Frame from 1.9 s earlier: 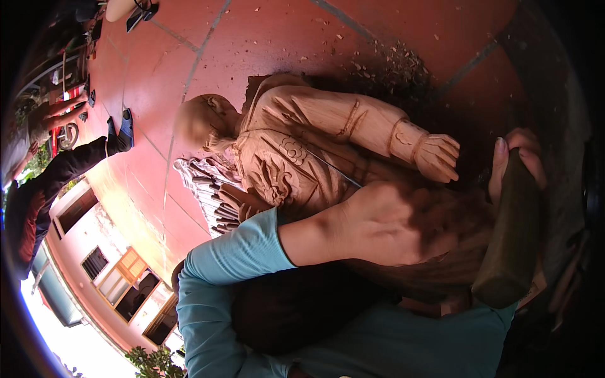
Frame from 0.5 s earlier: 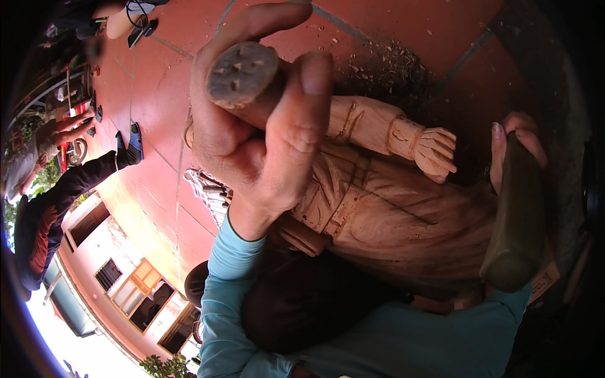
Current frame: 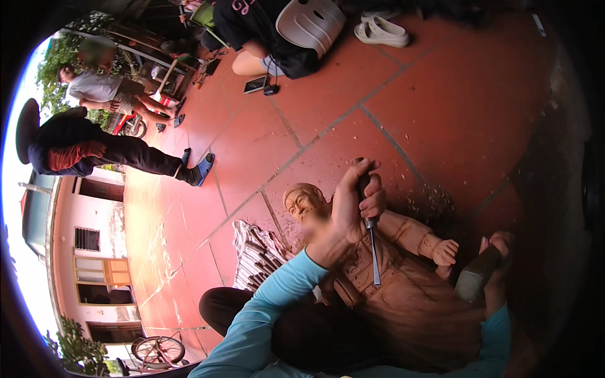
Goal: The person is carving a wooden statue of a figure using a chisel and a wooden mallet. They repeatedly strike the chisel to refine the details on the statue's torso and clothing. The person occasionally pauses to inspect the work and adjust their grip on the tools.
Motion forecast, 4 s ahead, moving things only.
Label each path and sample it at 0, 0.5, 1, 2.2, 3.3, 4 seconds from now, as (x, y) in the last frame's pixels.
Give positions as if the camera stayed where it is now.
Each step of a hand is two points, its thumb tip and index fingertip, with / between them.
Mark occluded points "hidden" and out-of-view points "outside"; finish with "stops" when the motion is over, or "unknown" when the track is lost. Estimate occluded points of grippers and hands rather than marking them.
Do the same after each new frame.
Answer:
wood-handled metal chisel: (370, 223) (331, 238) (275, 268) (273, 298) (196, 309) (227, 314)
green wooden mallet stick: (479, 271) (489, 243) (464, 306) outside hidden hidden
left hand: (361, 161)/(375, 162) (366, 258)/(365, 236) (280, 280)/(276, 267) (276, 301)/(270, 292) outside outside
right hand: (487, 239)/(495, 239) (499, 240)/(501, 233) (479, 315)/(482, 308) outside (199, 315)/(193, 309) (219, 302)/(209, 296)

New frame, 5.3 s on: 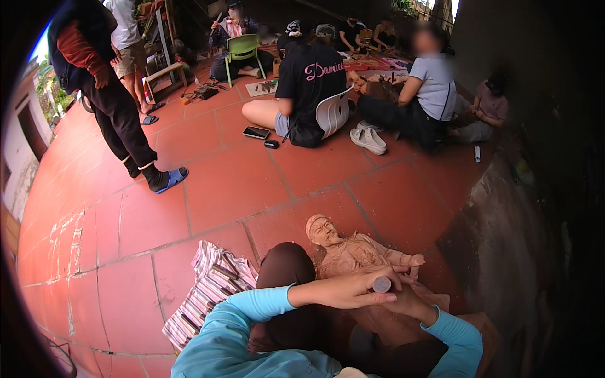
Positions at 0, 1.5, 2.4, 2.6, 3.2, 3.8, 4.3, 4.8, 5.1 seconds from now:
wood-handled metal chisel: (386, 284) (334, 229) (338, 225) (338, 223) (350, 208) (316, 207) (319, 212) (328, 211) (355, 231)
left hand: (389, 303)/(396, 286) (326, 215)/(331, 220) (329, 211)/(336, 216) (330, 209)/(337, 214) (353, 216)/(350, 209) (328, 218)/(325, 209) (329, 224)/(321, 214) (333, 222)/(328, 210) (361, 253)/(361, 242)
right hand: (366, 297)/(363, 285) (420, 337)/(428, 308) (417, 333)/(430, 312) (416, 334)/(430, 314) (420, 331)/(436, 319) (419, 326)/(434, 315) (422, 327)/(438, 315) stops

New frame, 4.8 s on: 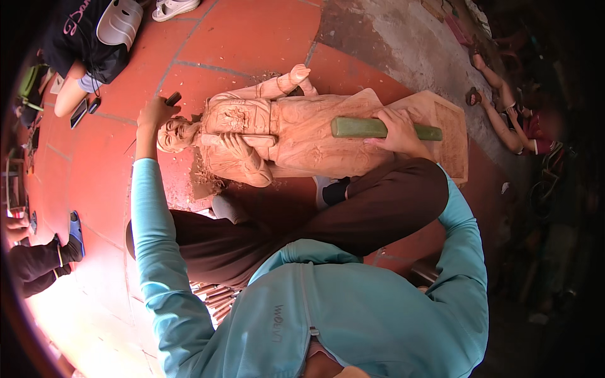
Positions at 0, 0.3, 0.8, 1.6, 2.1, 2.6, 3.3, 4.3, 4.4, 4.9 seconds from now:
wood-handled metal chisel: (166, 105) (194, 102) (231, 129) (249, 129) (240, 124) (238, 115) (224, 123) (224, 117) (226, 122) (224, 115)
green wooden mallet stick: (386, 129) (387, 130) (383, 129) (373, 105) (322, 109) (305, 95) (287, 99) (286, 93) (284, 93) (289, 96)
left hand: (179, 109)/(167, 103) (221, 117)/(214, 105) (259, 146)/(258, 121) (275, 150)/(270, 144) (274, 141)/(245, 142) (278, 126)/(246, 130) (243, 144)/(221, 146) (245, 139)/(224, 139) (251, 143)/(228, 144) (249, 131)/(225, 138)
right hand: (369, 141)/(377, 119) (370, 141)/(377, 118) (368, 139)/(379, 111) (374, 109)/(370, 83) (327, 108)/(305, 90) (318, 90)/(291, 75) (294, 95)/(256, 107) (298, 83)/(259, 101) (300, 83)/(259, 101) (301, 88)/(261, 110)

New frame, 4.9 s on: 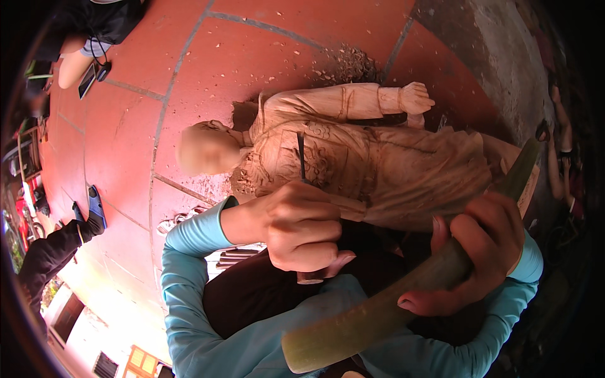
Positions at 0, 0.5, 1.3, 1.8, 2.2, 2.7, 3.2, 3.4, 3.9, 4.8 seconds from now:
wood-handled metal chisel: (304, 189) (301, 182) (300, 166) (290, 150) (296, 136) (237, 131) (238, 117) (244, 106) (253, 80) (259, 75)
green wooden mallet stick: (439, 272) (434, 271) (424, 248) (415, 239) (391, 184) (322, 73) (353, 6) outside outside outside
left hand: (349, 245)/(307, 242) (335, 242)/(299, 237) (325, 226)/(289, 225) (308, 219)/(271, 211) (286, 216)/(268, 197) (137, 152)/(189, 121) (162, 81)/(186, 112) (176, 67)/(196, 99) (223, 25)/(215, 53) (238, 26)/(227, 46)
right hand: (451, 220)/(395, 300) (461, 217)/(396, 284) (422, 228)/(393, 249) (428, 207)/(405, 232) (397, 156)/(339, 124) (413, 98)/(370, 2) (381, 44)/outside (362, 14)/outside outside outside

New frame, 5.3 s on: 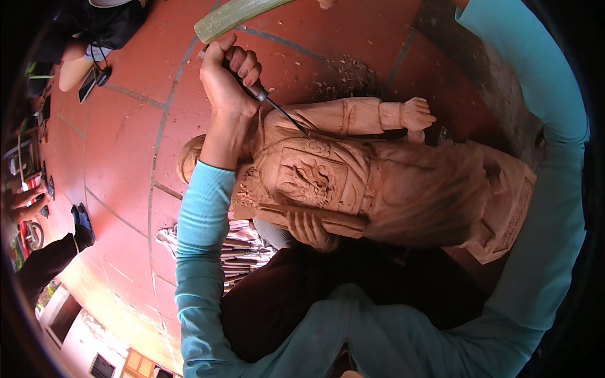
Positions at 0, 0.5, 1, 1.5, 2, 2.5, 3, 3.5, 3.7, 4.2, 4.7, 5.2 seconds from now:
wood-handled metal chisel: (257, 91) (292, 151) (259, 96) (231, 112) (231, 113) (226, 117) (224, 121) (228, 126) (224, 142) (206, 150) (325, 216) (230, 113)
green wooden mallet stick: (248, 9) (445, 162) (446, 178) (447, 180) (452, 183) (455, 179) (454, 177) (450, 185) (451, 185) (457, 178) stops
left hand: (231, 38)/(224, 56) (313, 164)/(287, 127) (291, 97)/(280, 104) (179, 60)/(184, 85) (189, 60)/(188, 87) (171, 84)/(175, 107) (175, 76)/(179, 100) (181, 81)/(183, 108) (171, 110)/(179, 138) (141, 113)/(152, 142) (351, 229)/(334, 197) (179, 59)/(186, 79)
right hand: (328, 3)/outside (439, 186)/(442, 141) (433, 202)/(441, 167) (434, 202)/(441, 165) (436, 203)/(443, 175) (438, 199)/(445, 176) (438, 199)/(444, 179) (433, 208)/(440, 180) (435, 207)/(442, 181) (440, 197)/(445, 181) (439, 199)/(445, 181) (439, 201)/(445, 185)

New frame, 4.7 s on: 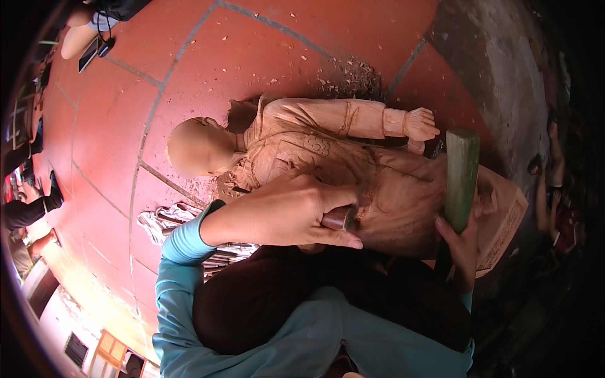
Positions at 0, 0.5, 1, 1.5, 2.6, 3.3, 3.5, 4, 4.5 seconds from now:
wood-handled metal chisel: (326, 215) (242, 91) (242, 93) (230, 107) (236, 107) (230, 126) (228, 136) (229, 121) (232, 131)
left hand: (351, 233)/(338, 198) (199, 25)/(202, 48) (205, 25)/(200, 54) (189, 54)/(185, 84) (187, 42)/(187, 75) (178, 84)/(182, 113) (176, 96)/(183, 125) (174, 70)/(178, 103) (177, 89)/(184, 119)
right hand: (439, 217)/(447, 200) (439, 218)/(446, 204) (439, 220)/(446, 207) (433, 225)/(441, 211) (439, 220)/(446, 207) (437, 218)/(444, 205) (440, 211)/(444, 196) (444, 209)/(450, 188) (442, 211)/(446, 188)

